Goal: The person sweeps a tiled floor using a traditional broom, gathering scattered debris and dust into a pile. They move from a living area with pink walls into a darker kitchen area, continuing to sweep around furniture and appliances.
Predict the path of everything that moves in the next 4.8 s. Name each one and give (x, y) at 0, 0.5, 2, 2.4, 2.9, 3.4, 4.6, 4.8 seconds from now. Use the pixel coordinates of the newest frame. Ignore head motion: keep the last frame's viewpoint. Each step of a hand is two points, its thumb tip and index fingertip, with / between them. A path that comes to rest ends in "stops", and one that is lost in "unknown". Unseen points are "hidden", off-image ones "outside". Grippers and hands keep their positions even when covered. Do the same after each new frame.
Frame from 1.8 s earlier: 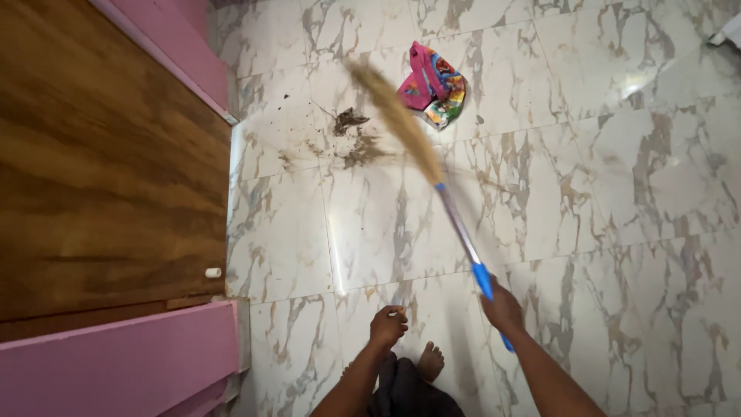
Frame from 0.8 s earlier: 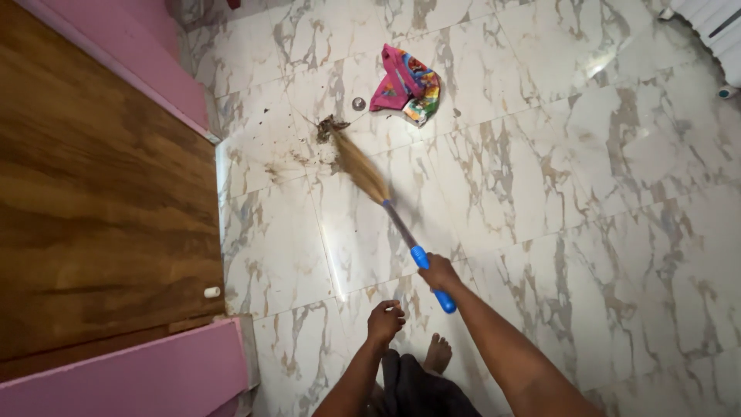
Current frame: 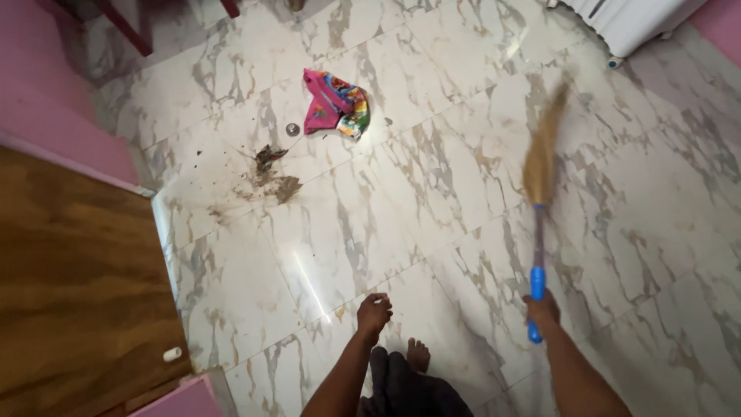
grass broom with blue grip: (540, 210) (505, 207) (544, 172) (425, 129) (505, 125) (673, 194) (521, 90) (586, 97)
left hand: (388, 298)/(389, 296) (410, 238)/(393, 212) (427, 159)/(422, 135) (411, 163)/(403, 140) (433, 160)/(427, 138) (478, 147)/(472, 127) (491, 136)/(482, 119) (504, 135)/(497, 117)
right hand: (523, 292)/(528, 289) (492, 259)/(502, 257) (531, 216)/(537, 227) (440, 183)/(445, 188) (512, 209)/(527, 205) (640, 234)/(633, 249) (567, 164)/(568, 162) (610, 175)/(614, 176)

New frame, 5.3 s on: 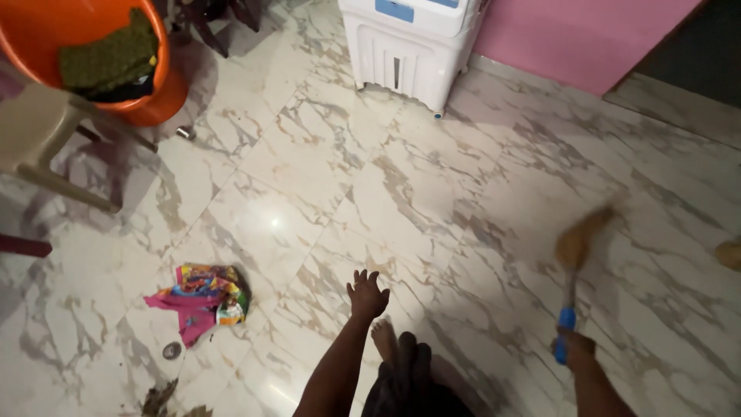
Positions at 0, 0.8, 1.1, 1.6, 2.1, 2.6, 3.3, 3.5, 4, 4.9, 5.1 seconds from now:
grass broom with blue grip: (571, 271) (384, 172) (342, 185) (402, 177) (342, 220) (467, 235) (282, 286) (302, 253) (401, 211) (258, 79) (245, 46)
left hand: (386, 293)/(375, 273) (343, 250)/(333, 238) (338, 242)/(327, 231) (336, 262)/(323, 253) (363, 283)/(348, 274) (358, 306)/(343, 296) (278, 365)/(266, 356) (273, 351)/(262, 342) (247, 294)/(234, 288) (251, 145)/(242, 142) (234, 106)/(227, 102)
right hand: (554, 321)/(555, 328) (402, 223)/(409, 222) (386, 237)/(390, 233) (421, 228)/(428, 227) (416, 265)/(416, 253) (477, 294)/(489, 292) (344, 355)/(347, 339) (359, 335)/(363, 318) (403, 247)/(409, 252) (301, 117)/(304, 125) (274, 83)/(277, 90)

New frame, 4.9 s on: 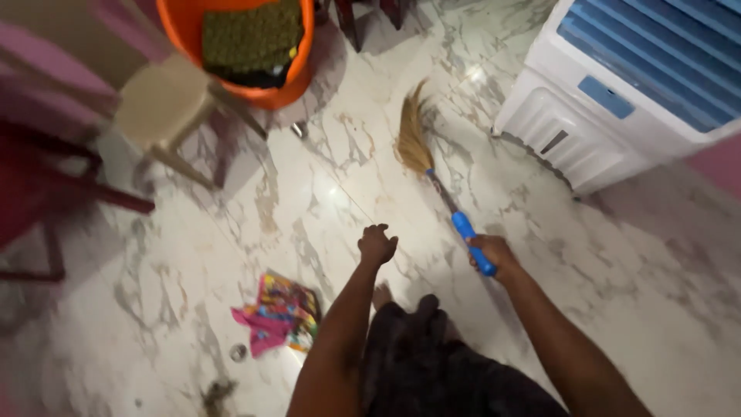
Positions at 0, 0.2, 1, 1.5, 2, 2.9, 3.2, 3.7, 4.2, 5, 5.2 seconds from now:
grass broom with blue grip: (431, 175) (429, 132) (485, 2) outside outside outside outside outside outside outside outside
left hand: (396, 239)/(385, 227) (390, 188)/(381, 176) (442, 48)/(435, 42) outside outside outside outside outside outside outside outside
right hand: (469, 240)/(467, 246) (450, 189)/(449, 194) (488, 46)/(484, 57) outside outside outside outside outside outside outside outside

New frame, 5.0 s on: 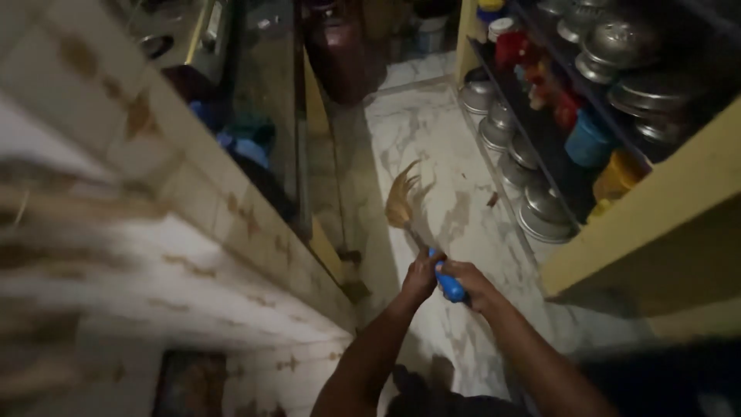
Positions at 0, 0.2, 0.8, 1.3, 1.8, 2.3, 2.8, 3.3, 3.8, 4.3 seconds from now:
grass broom with blue grip: (410, 229) (405, 201) (402, 117) (424, 63) (419, 34) (418, 10) (431, 21) (441, 39) (422, 71) (426, 63)
left hand: (436, 267)/(443, 256) (428, 226)/(432, 215) (427, 129)/(426, 114) (436, 71)/(438, 55) (431, 50)/(437, 34) (406, 33)/(408, 43) (417, 50)/(421, 56) (425, 62)/(429, 70) (444, 93)/(448, 98) (419, 101)/(420, 101)
right hand: (440, 265)/(438, 272) (434, 219)/(435, 231) (428, 128)/(425, 137) (441, 80)/(436, 95) (434, 55)/(428, 62) (419, 27)/(420, 32) (425, 45)/(429, 44) (441, 54)/(444, 58) (439, 87)/(440, 86) (437, 82)/(438, 81)

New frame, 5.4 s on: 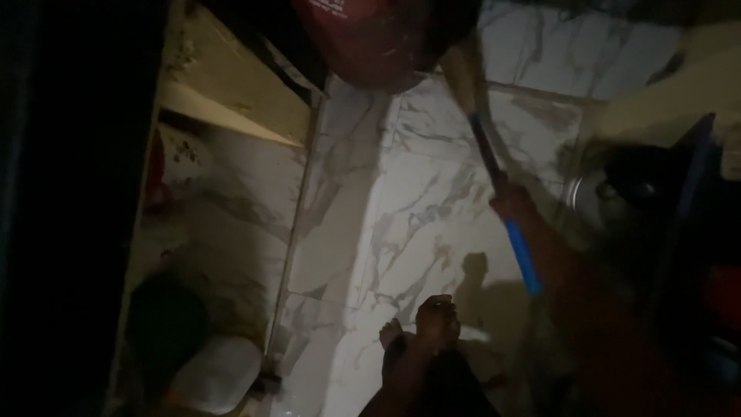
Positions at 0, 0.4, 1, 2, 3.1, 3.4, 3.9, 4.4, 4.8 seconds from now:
grass broom with blue grip: (476, 123) (564, 184) (544, 204) (604, 195) (547, 203) (619, 198) outside (610, 129) (644, 116)
left hand: (448, 314)/(452, 302) (455, 300)/(457, 294) (480, 325)/(482, 318) (473, 327)/(479, 321) (472, 317)/(472, 310) (467, 318)/(472, 311) (488, 283)/(492, 277) (481, 274)/(481, 270) (466, 277)/(470, 268)
right hand: (490, 198)/(497, 169) (561, 294)/(576, 271) (563, 318)/(582, 285) (585, 263)/(582, 266) (576, 325)/(568, 312) (603, 298)/(576, 306) (638, 140)/(627, 152) (576, 165)/(573, 174) (597, 162)/(591, 168)

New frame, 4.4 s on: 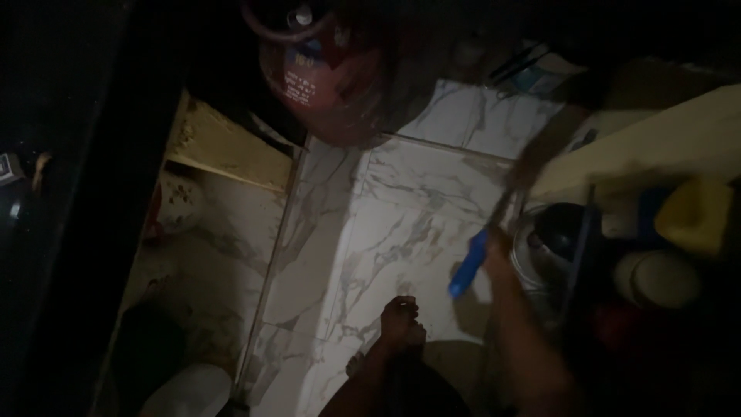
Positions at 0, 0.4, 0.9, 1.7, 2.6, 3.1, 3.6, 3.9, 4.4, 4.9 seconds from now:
grass broom with blue grip: (509, 192) (530, 184) (451, 223) (436, 98) (420, 241) (447, 270) (411, 304) (386, 333) (312, 291) (245, 222)
left hand: (413, 306)/(415, 302) (402, 308)/(406, 300) (402, 314)/(404, 307) (374, 310)/(376, 305) (384, 331)/(387, 326) (362, 358)/(364, 353) (340, 380)/(345, 374) (345, 396)/(349, 387) (352, 387)/(354, 377) (324, 362)/(328, 354)
right hand: (487, 219)/(486, 226) (501, 217)/(498, 222) (447, 278)/(449, 279) (441, 161)/(439, 171) (450, 335)/(460, 303) (449, 348)/(460, 336) (430, 391)/(438, 373) outside/(443, 413) outside/(401, 380) (320, 328)/(327, 291)

